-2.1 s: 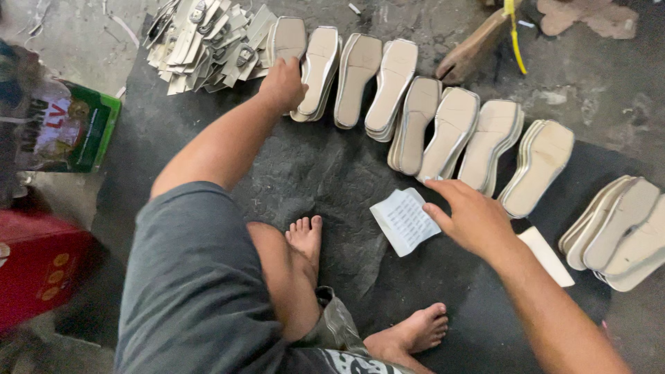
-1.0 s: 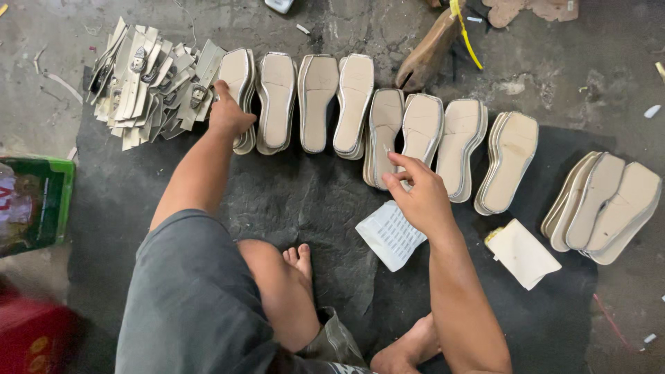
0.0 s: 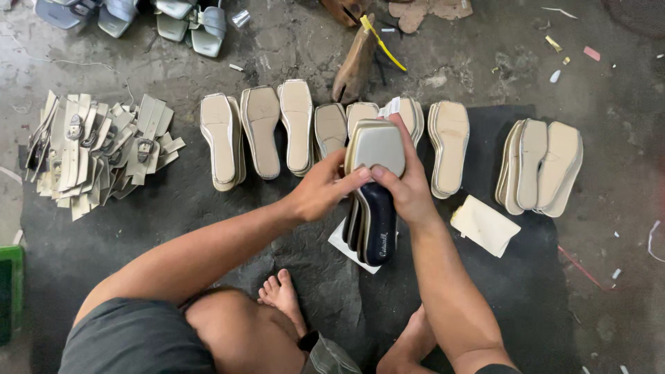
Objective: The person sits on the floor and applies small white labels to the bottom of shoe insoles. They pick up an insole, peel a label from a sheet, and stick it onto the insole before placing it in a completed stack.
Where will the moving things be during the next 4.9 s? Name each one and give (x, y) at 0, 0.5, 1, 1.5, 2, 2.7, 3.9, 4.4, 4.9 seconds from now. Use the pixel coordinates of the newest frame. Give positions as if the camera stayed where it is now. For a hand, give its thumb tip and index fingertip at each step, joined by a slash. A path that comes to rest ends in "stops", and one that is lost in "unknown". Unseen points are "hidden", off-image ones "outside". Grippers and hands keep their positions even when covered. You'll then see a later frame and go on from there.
stack of beige and black insoles: (374, 190) (378, 211) (378, 218) (376, 218) (374, 184) (377, 214) (380, 221) (380, 225) (373, 191)
left hand: (364, 173)/(364, 152) (373, 183)/(376, 133) (380, 189)/(385, 145) (379, 193)/(385, 147) (349, 139)/(350, 117) (372, 185)/(365, 136) (382, 205)/(376, 150) (383, 210)/(377, 152) (366, 162)/(350, 119)
right hand: (376, 170)/(393, 118) (416, 161)/(461, 117) (397, 161)/(441, 121) (391, 159)/(420, 118) (357, 190)/(391, 118) (400, 162)/(434, 127) (394, 159)/(427, 130) (384, 163)/(427, 127) (355, 211)/(390, 134)

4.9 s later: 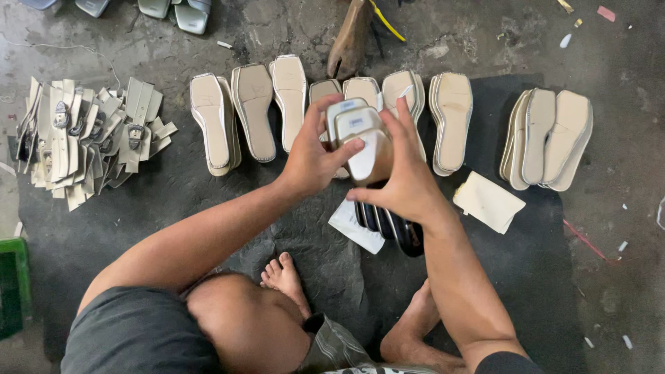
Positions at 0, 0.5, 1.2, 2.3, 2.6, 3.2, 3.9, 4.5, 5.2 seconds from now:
stack of beige and black insoles: (372, 175) (373, 184) (380, 203) (278, 205) (321, 185) (571, 276) outside (540, 361) hidden
white sheet of labels: (353, 224) (353, 224) (353, 224) (353, 224) (353, 224) (353, 224) (389, 207) (420, 261) (417, 270)
left hand: (363, 145)/(345, 99) (366, 149)/(350, 104) (379, 189)/(372, 127) (286, 213)/(272, 186) (299, 187)/(281, 141) (597, 209)/(613, 150) (407, 217)/(414, 178) (476, 325)/(482, 297) (404, 115)/(415, 100)
right hand: (353, 196)/(388, 113) (349, 181)/(385, 106) (392, 143)/(425, 107) (370, 154)/(398, 123) (345, 220)/(383, 155) (528, 349)/outside outside (521, 359)/outside unknown

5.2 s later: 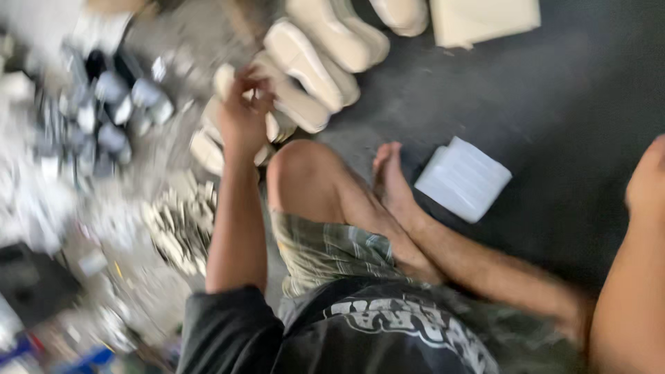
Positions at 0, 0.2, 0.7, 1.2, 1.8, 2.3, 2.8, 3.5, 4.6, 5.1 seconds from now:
stack of beige and black insoles: (211, 151) (216, 162) (216, 150) (350, 122) (454, 244) (445, 247) (449, 240) (453, 240) (447, 230) (448, 235)
left hand: (265, 105)/(264, 86) (214, 144)/(187, 146) (238, 150)/(196, 153) (343, 165)/(340, 121) (460, 226)/(476, 220) (446, 242)/(469, 223) (452, 229)/(469, 205) (455, 239)/(478, 207) (457, 222)/(478, 187) (463, 235)/(485, 201)

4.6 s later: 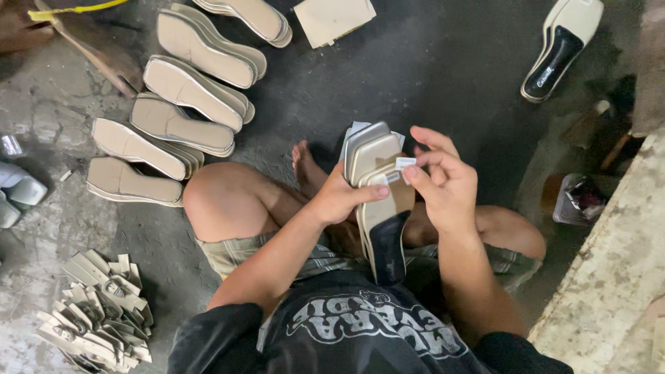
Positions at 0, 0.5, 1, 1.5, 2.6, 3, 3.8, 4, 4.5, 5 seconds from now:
stack of beige and black insoles: (378, 203) (380, 206) (383, 204) (384, 201) (387, 108) (484, 77) (545, 65) stops
white sheet of labels: (359, 135) (359, 135) (359, 135) (359, 135) (359, 135) (373, 158) (389, 185) (381, 176) (374, 186) (377, 184)
left hand: (384, 191)/(387, 154) (394, 200)/(398, 163) (397, 205)/(394, 150) (400, 209)/(398, 151) (350, 139)/(340, 121) (363, 162)/(344, 138) (379, 182)/(365, 141) (380, 189)/(369, 143) (386, 190)/(393, 170) (381, 184)/(390, 167)
right hand: (405, 171)/(411, 164) (387, 161)/(406, 144) (400, 154)/(405, 151) (394, 156)/(410, 146) (378, 166)/(395, 106) (466, 71)/(517, 47) (398, 175)/(401, 165) (392, 181)/(399, 172) (399, 183)/(401, 179) (399, 182)/(406, 172)

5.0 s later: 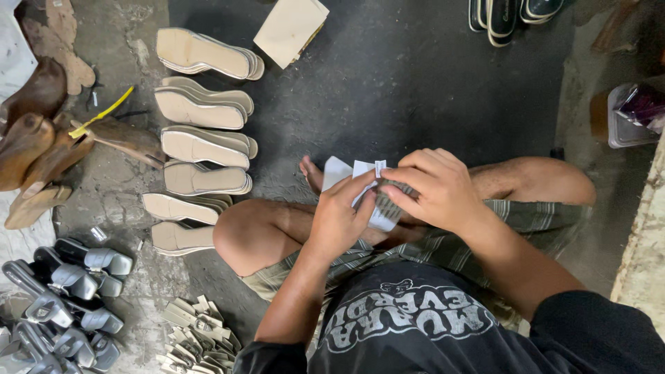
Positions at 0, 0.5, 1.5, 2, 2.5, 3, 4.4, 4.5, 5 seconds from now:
white sheet of labels: (366, 193) (368, 197) (369, 184) (374, 187) (373, 189) (368, 181) (364, 183) (365, 184) (368, 162)
left hand: (374, 191)/(378, 170) (378, 195)/(381, 166) (385, 198)/(375, 171) (372, 182)/(361, 182) (382, 190)/(366, 164) (375, 184)/(368, 177) (383, 189)/(376, 178) (383, 189)/(376, 178) (380, 196)/(360, 155)
right hand: (388, 185)/(390, 173) (397, 174)/(400, 166) (390, 180)/(383, 144) (390, 179)/(405, 128) (388, 180)/(400, 122) (392, 175)/(404, 128) (391, 183)/(372, 153) (391, 183)/(373, 153) (403, 165)/(394, 128)

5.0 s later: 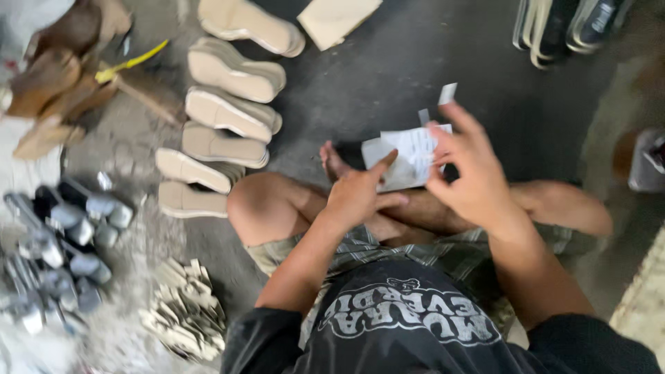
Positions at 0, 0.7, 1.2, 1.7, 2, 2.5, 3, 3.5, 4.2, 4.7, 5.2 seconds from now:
stack of beige and black insoles: (194, 199) (191, 208) (143, 194) (377, 204) (375, 204) (369, 205) (374, 205) (370, 186) (376, 187) (384, 200) (387, 210)
white sheet of labels: (405, 158) (341, 179) stops
left hand: (401, 197)/(387, 153) (218, 195)/(186, 205) (179, 178)/(140, 195) (410, 222)/(392, 161) (388, 177)/(379, 148) (393, 178)/(384, 142) (399, 182)/(391, 144) (385, 167)/(371, 132) (370, 156)/(357, 133) (404, 183)/(389, 145) (406, 188)/(393, 150)
right hand: (432, 169)/(432, 130) (453, 137)/(460, 114) (456, 139)/(466, 109) (426, 156)/(429, 111) (402, 180)/(437, 119) (418, 161)/(450, 96) (406, 160)/(436, 114) (400, 188)/(422, 117) (406, 211)/(419, 141) (418, 156)/(440, 106) (409, 160)/(432, 100)

